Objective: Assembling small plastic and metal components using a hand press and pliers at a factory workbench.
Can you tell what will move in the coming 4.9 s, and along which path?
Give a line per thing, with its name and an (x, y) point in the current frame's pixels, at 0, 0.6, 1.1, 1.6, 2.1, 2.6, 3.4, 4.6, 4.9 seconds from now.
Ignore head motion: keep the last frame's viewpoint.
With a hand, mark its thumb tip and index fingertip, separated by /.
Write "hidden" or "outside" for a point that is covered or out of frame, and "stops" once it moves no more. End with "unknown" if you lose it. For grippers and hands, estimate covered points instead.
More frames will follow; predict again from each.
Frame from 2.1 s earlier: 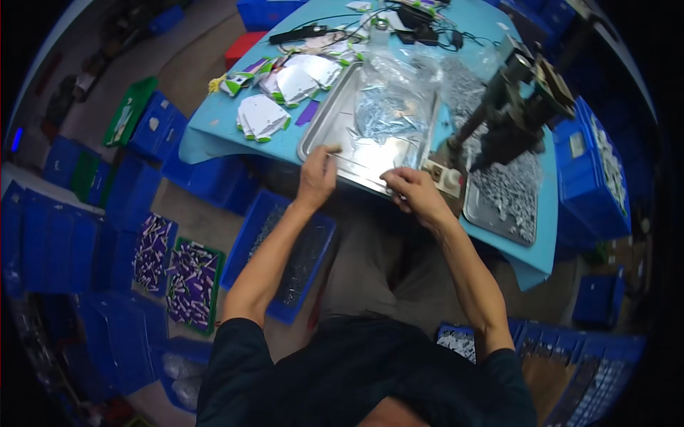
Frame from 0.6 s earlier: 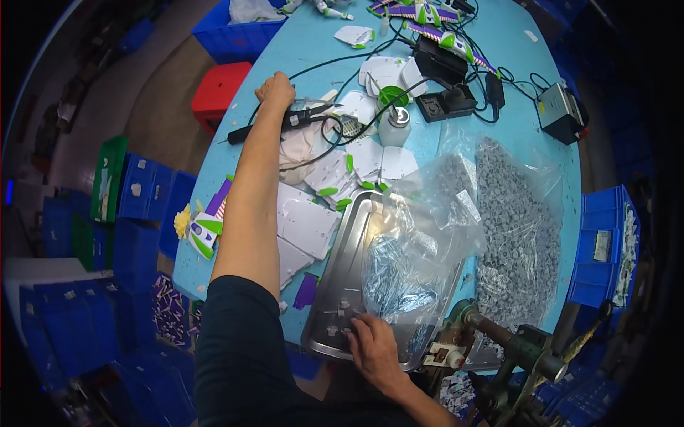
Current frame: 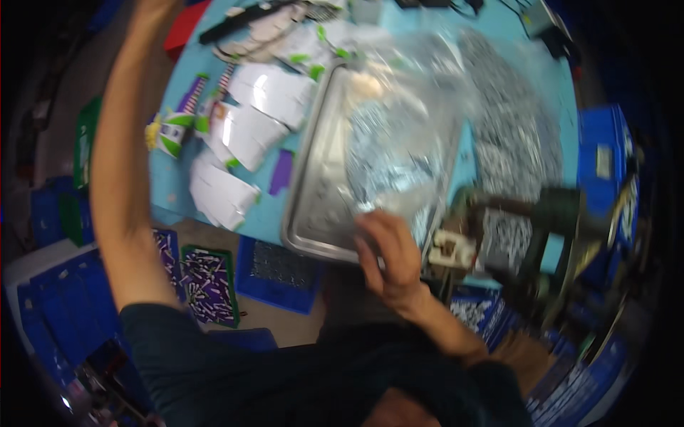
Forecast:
yellow-handled cutting pliers: hidden (398, 327) (417, 315) (416, 297) (411, 282) (417, 278) (410, 283) (416, 255) (416, 254)
small grey plastic part with metal pin: (339, 214) (339, 214) (383, 221) (421, 226) (424, 231) (429, 231) (423, 233) (430, 231) (429, 232)
left hand: outside (345, 257)/(338, 244) (364, 203)/(361, 193) (424, 213)/(418, 209) (422, 218)/(420, 216) (426, 216)/(424, 214) (424, 217)/(421, 213) (419, 219)/(421, 190) (420, 220)/(421, 190)
right hand: (360, 241)/(363, 217) (392, 333)/(379, 320) (412, 329)/(403, 320) (406, 310)/(396, 298) (401, 296)/(390, 281) (404, 291)/(397, 280) (413, 289)/(395, 272) (422, 255)/(405, 247) (424, 253)/(407, 246)

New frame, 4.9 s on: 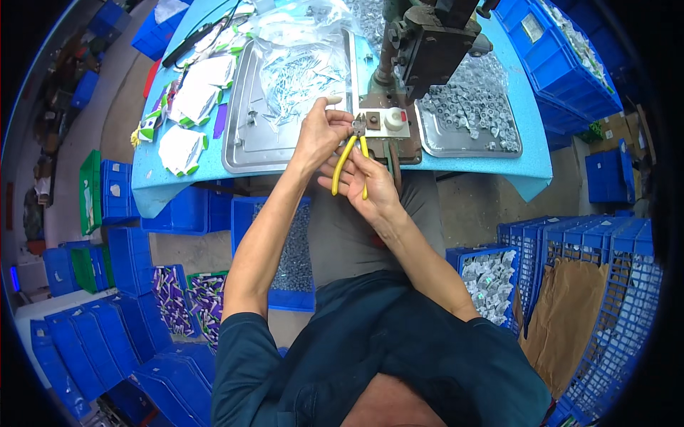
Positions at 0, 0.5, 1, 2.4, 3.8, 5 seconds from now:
yellow-handled cutting pliers: (354, 153) (355, 147) (363, 112) (340, 169) (351, 160) (352, 158)
small grey plastic part with metal pin: (354, 124) (354, 123) hidden (301, 141) hidden hidden
small grey plastic part with metal pin: (251, 121) (251, 121) (251, 121) (291, 103) (347, 122) (350, 127)
left hand: (350, 127)/(340, 102) (351, 127)/(347, 110) (342, 101)/(353, 116) (281, 100)/(288, 98) (347, 112)/(344, 123) (346, 119)/(345, 128)
right hand: (360, 148)/(341, 148) (357, 141)/(343, 143) (364, 103)/(341, 107) (339, 178)/(319, 170) (350, 167)/(334, 159) (353, 152)/(336, 155)

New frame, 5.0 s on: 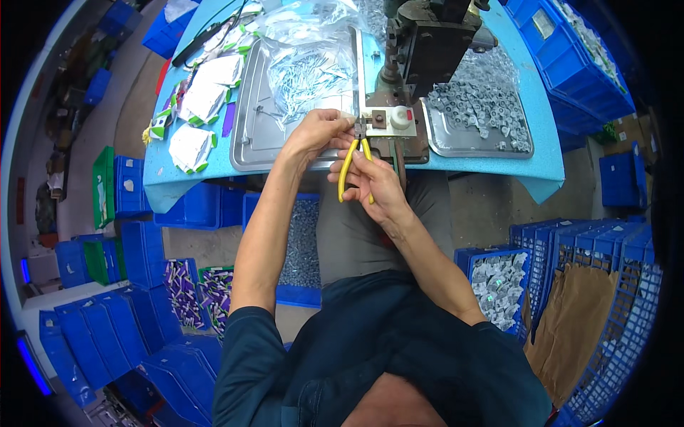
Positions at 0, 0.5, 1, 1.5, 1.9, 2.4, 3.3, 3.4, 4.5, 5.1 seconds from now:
yellow-handled cutting pliers: (358, 157) (358, 154) (358, 153) (360, 149) (359, 141) (363, 150) (342, 137) (338, 138) (365, 181) (361, 167)
small grey plastic part with metal pin: (356, 126) (357, 124) (360, 121) (360, 121) (361, 120) (362, 121) (329, 121) (323, 124) (290, 142) (290, 142)
small grey plastic part with metal pin: (260, 109) (260, 109) (260, 109) (260, 109) (260, 109) (260, 109) (260, 109) (260, 109) (356, 127) (359, 125)
left hand: (352, 117)/(352, 126) (355, 115)/(353, 125) (355, 120)/(354, 123) (356, 119)/(360, 120) (356, 119)/(359, 120) (358, 123)/(360, 122) (330, 121)/(332, 122) (320, 122)/(323, 122) (353, 121)/(351, 123) (355, 120)/(355, 122)
right hand: (358, 151)/(341, 154) (360, 151)/(342, 150) (362, 149)/(342, 151) (360, 140)/(343, 147) (356, 130)/(343, 135) (362, 141)/(343, 146) (338, 129)/(322, 141) (335, 130)/(318, 145) (363, 182)/(344, 184) (359, 167)/(340, 168)

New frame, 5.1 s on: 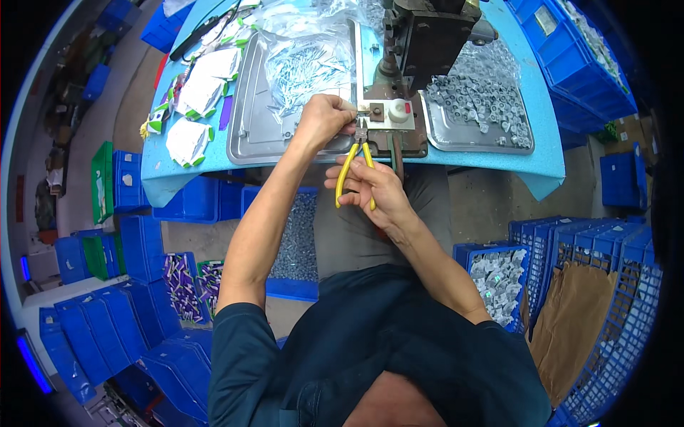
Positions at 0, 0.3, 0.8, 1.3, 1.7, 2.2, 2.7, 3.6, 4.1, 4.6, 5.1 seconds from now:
yellow-handled cutting pliers: (358, 160) (358, 157) (355, 143) (356, 140) (361, 134) (357, 142) (351, 123) (342, 154) (355, 164) (356, 152) (359, 147)
small grey plastic part with metal pin: (356, 117) (358, 115) (357, 113) (358, 113) (357, 113) (358, 114) (344, 119) (318, 129) hidden hidden hidden
small grey plastic part with metal pin: (244, 133) (244, 133) (244, 133) (244, 133) (244, 133) (244, 133) (244, 133) (270, 113) (342, 121) (347, 118) (356, 112)
left hand: (352, 113)/(353, 115) (353, 112)/(353, 116) (355, 115)/(352, 111) (354, 113)/(354, 112) (359, 113)/(355, 113) (357, 115)/(356, 115) (341, 114)/(335, 115) (268, 116)/(271, 108) (340, 128)/(337, 108) (346, 124)/(342, 103) (353, 117)/(354, 101)
right hand: (356, 160)/(337, 161) (356, 159)/(337, 158) (352, 140)/(336, 142) (355, 128)/(343, 138) (358, 121)/(346, 127) (356, 134)/(339, 138) (347, 114)/(330, 123) (339, 165)/(322, 158) (356, 166)/(331, 166) (357, 151)/(334, 151) (360, 142)/(343, 145)

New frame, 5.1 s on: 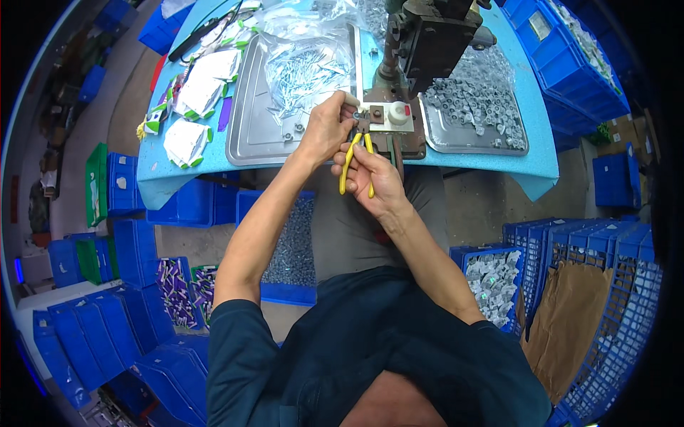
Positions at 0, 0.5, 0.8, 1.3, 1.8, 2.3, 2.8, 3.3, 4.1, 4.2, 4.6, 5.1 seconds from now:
yellow-handled cutting pliers: (359, 148) (360, 146) (356, 144) (354, 139) (362, 141) (358, 143) (363, 121) (327, 134) hidden hidden hidden (191, 56)
small grey plastic part with metal pin: (357, 114) (358, 117) (357, 117) (357, 116) (359, 118) (358, 116) hidden hidden (311, 129) stops
left hand: (353, 120)/(354, 104) (351, 115)/(351, 100) (350, 110)/(347, 101) (352, 111)/(352, 108) (351, 116)/(355, 109) (351, 113)/(352, 105) (355, 115)/(351, 110) (292, 123)/(292, 114) (180, 58)/(178, 53) (188, 51)/(189, 47) (207, 36)/(206, 32) (303, 141)/(297, 116)
right hand: (361, 144)/(343, 147) (359, 142)/(342, 144) (357, 138)/(337, 141) (353, 128)/(338, 131) (359, 130)/(342, 133) (354, 136)/(334, 140) (354, 116)/(332, 123) (318, 164)/(296, 145) (285, 169)/(281, 159) (325, 167)/(320, 157) (376, 185)/(367, 174) (403, 243)/(395, 232)

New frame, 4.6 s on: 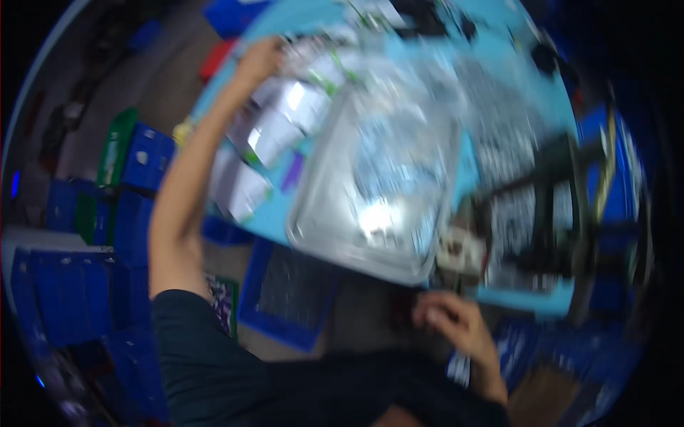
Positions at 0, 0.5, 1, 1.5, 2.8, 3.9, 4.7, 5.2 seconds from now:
clear plastic bag of metal pins: (398, 144) (398, 144) (398, 144) (398, 144) (398, 144) (398, 144) (382, 132) (387, 137)
left hand: (282, 54)/(281, 48) (364, 233)/(367, 207) (393, 220)/(397, 207) (427, 234)/(427, 222) (331, 313)/(335, 317) (349, 286)/(349, 272) (383, 81)/(336, 58) (390, 88)/(369, 76)
right hand: (429, 316)/(421, 298) (429, 361)/(424, 348) (434, 355)/(428, 344) (458, 331)/(450, 321) (456, 323)/(453, 322) (464, 315)/(460, 314) (492, 292)/(487, 284) (488, 297)/(483, 289)

